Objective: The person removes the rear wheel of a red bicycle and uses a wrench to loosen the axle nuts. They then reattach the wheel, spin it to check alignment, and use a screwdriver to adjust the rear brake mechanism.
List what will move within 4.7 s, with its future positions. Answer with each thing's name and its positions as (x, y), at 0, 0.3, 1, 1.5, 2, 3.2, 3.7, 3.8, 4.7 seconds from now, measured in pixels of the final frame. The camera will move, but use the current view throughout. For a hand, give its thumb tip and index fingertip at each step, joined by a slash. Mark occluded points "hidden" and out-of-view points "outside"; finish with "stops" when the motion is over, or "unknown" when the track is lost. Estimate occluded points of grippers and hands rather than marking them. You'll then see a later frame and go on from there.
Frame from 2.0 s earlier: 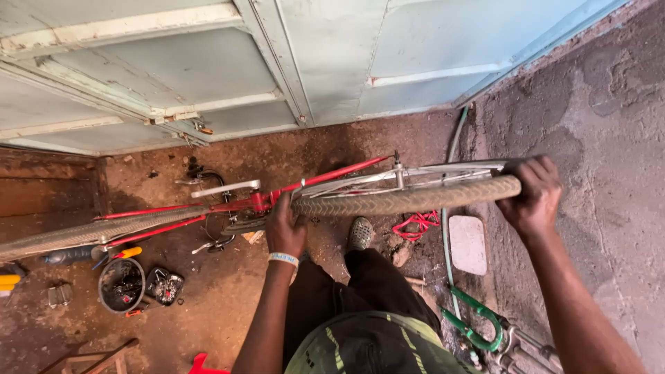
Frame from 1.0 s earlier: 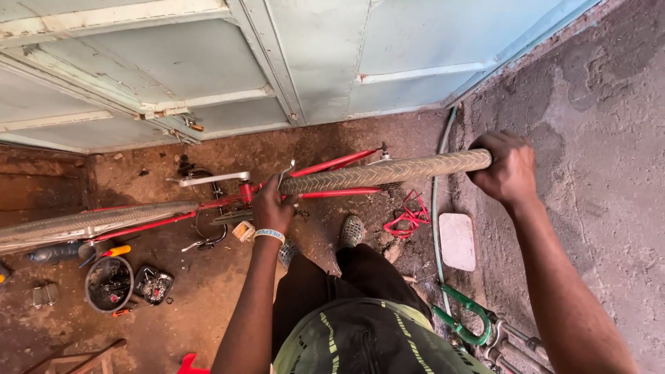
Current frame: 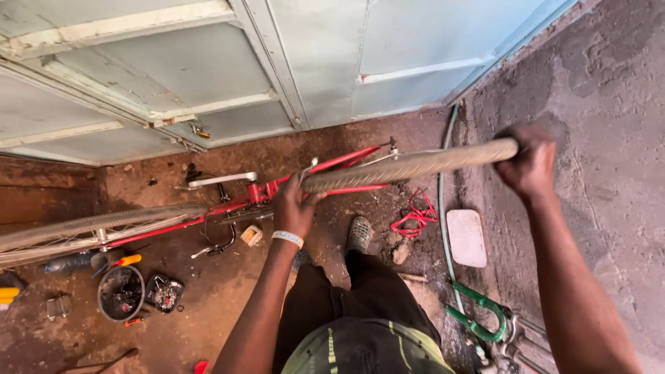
rear bicycle wheel with sprockets: (405, 167) (451, 141) (406, 164) (485, 156) (566, 151) (421, 129) (410, 159) stops
silver offset ring wrench: (309, 168) (345, 144) (308, 166) (333, 152) (315, 161) (318, 209) (264, 261) (252, 275) (269, 281)
left hand: (326, 188)/(312, 174) (354, 162)/(340, 150) (323, 182)/(310, 171) (352, 174)/(339, 147) (334, 180)/(327, 162) (317, 216)/(325, 224) (266, 270)/(272, 278) (254, 287)/(258, 294) (278, 281)/(283, 280)
right hand: (494, 140)/(492, 143) (570, 117)/(574, 109) (494, 134)/(494, 141) (604, 129)/(645, 147) (640, 145)/outside (424, 122)/(433, 92) (382, 230)/(384, 233) (354, 285)/(348, 293) (273, 287)/(279, 285)

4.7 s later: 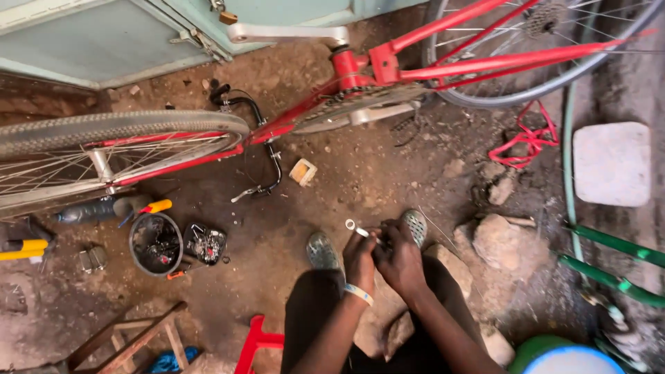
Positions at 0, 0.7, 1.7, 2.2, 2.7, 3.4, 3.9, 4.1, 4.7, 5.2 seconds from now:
silver offset ring wrench: (361, 231) (322, 256) (330, 265) (322, 281) (373, 284) (393, 294) (279, 334) (206, 341) outside outside
small dark axle nut: hidden hidden (319, 276) hidden hidden hidden hidden hidden outside outside
left hand: (373, 230)/(379, 227) (299, 262)/(303, 253) (315, 280)/(314, 275) (319, 295)/(322, 296) (377, 299)/(366, 305) (372, 287)/(382, 295) (268, 312)/(275, 325) (203, 323)/(205, 333) outside outside
right hand: (372, 240)/(379, 236) (316, 263)/(312, 252) (318, 286)/(322, 277) (315, 299)/(320, 294) (370, 304)/(371, 295) (393, 305)/(388, 283) (282, 325)/(285, 306) (220, 307)/(224, 293) (28, 373)/(41, 359) outside

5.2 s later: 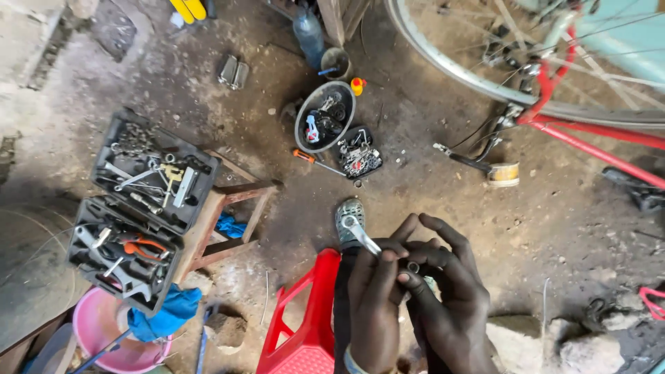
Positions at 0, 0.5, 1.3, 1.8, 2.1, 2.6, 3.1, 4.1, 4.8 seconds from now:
silver offset ring wrench: (366, 241) hidden (648, 365) (529, 338) (299, 253) (171, 332) (265, 299) (225, 315) (218, 329)

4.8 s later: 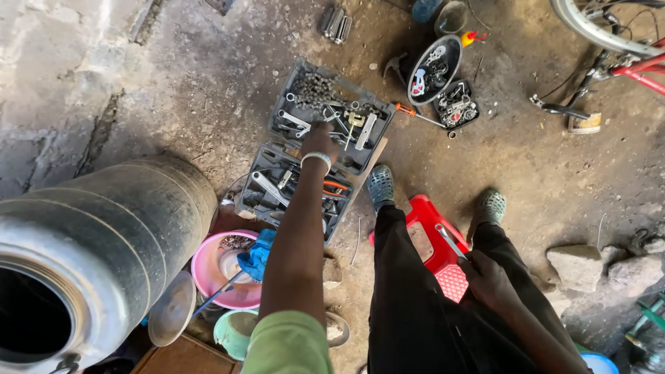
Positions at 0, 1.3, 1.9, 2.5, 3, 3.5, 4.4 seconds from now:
silver offset ring wrench: (451, 242) (466, 187) (559, 180) outside outside outside outside
second silver ring wrench: (296, 122) (397, 181) (509, 186) outside outside outside outside
left hand: (327, 146)/(333, 131) (363, 166)/(362, 166) (488, 165)/(483, 165) outside outside outside outside
right hand: (459, 261)/(466, 271) (462, 209)/(454, 212) (551, 204)/(535, 202) outside outside outside outside

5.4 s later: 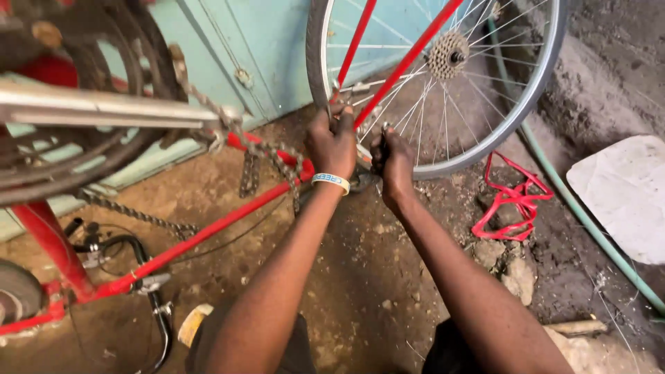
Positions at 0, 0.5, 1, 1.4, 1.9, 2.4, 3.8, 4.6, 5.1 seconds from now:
silver offset ring wrench: (384, 133) (374, 124) (371, 128) (429, 116) (396, 146) (381, 145) (368, 141) (353, 148) (389, 143)
second silver ring wrench: (336, 99) (359, 93) (349, 93) (354, 96) (355, 94) (356, 92) (357, 100) (348, 103) (351, 101)
left hand: (347, 112)/(348, 114) (362, 100)/(358, 120) (354, 106)/(355, 119) (365, 103)/(360, 122) (360, 106)/(363, 122) (365, 106)/(363, 119) (362, 113)/(364, 126) (362, 115)/(355, 123) (362, 114)/(362, 119)
right hand: (392, 130)/(375, 145) (379, 128)/(367, 136) (374, 125)/(364, 143) (440, 109)/(422, 126) (402, 119)/(406, 134) (396, 139)/(372, 154) (384, 133)/(357, 165) (361, 152)/(338, 175) (422, 113)/(416, 137)

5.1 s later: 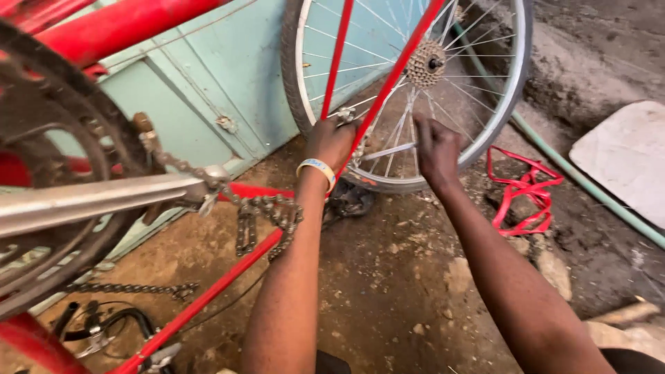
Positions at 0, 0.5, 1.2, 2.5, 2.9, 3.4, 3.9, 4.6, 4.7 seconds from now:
silver offset ring wrench: (390, 152) (414, 160) (376, 169) (372, 152) (429, 106) (402, 104) (386, 116) stops
left hand: (357, 126)/(358, 132) (360, 125)/(361, 141) (360, 118)/(351, 147) (361, 121)/(353, 147) (359, 120)/(352, 145) (362, 117)/(352, 145) (357, 124)/(352, 145) (352, 125)/(357, 141) (354, 124)/(357, 142)
right hand: (417, 115)/(416, 140) (428, 160)/(427, 180) (379, 184)/(371, 180) (377, 157)/(362, 177) (386, 123)/(403, 138) (371, 129)/(370, 139) (368, 129)/(369, 136) (376, 127)/(373, 138) (373, 128)/(375, 133)

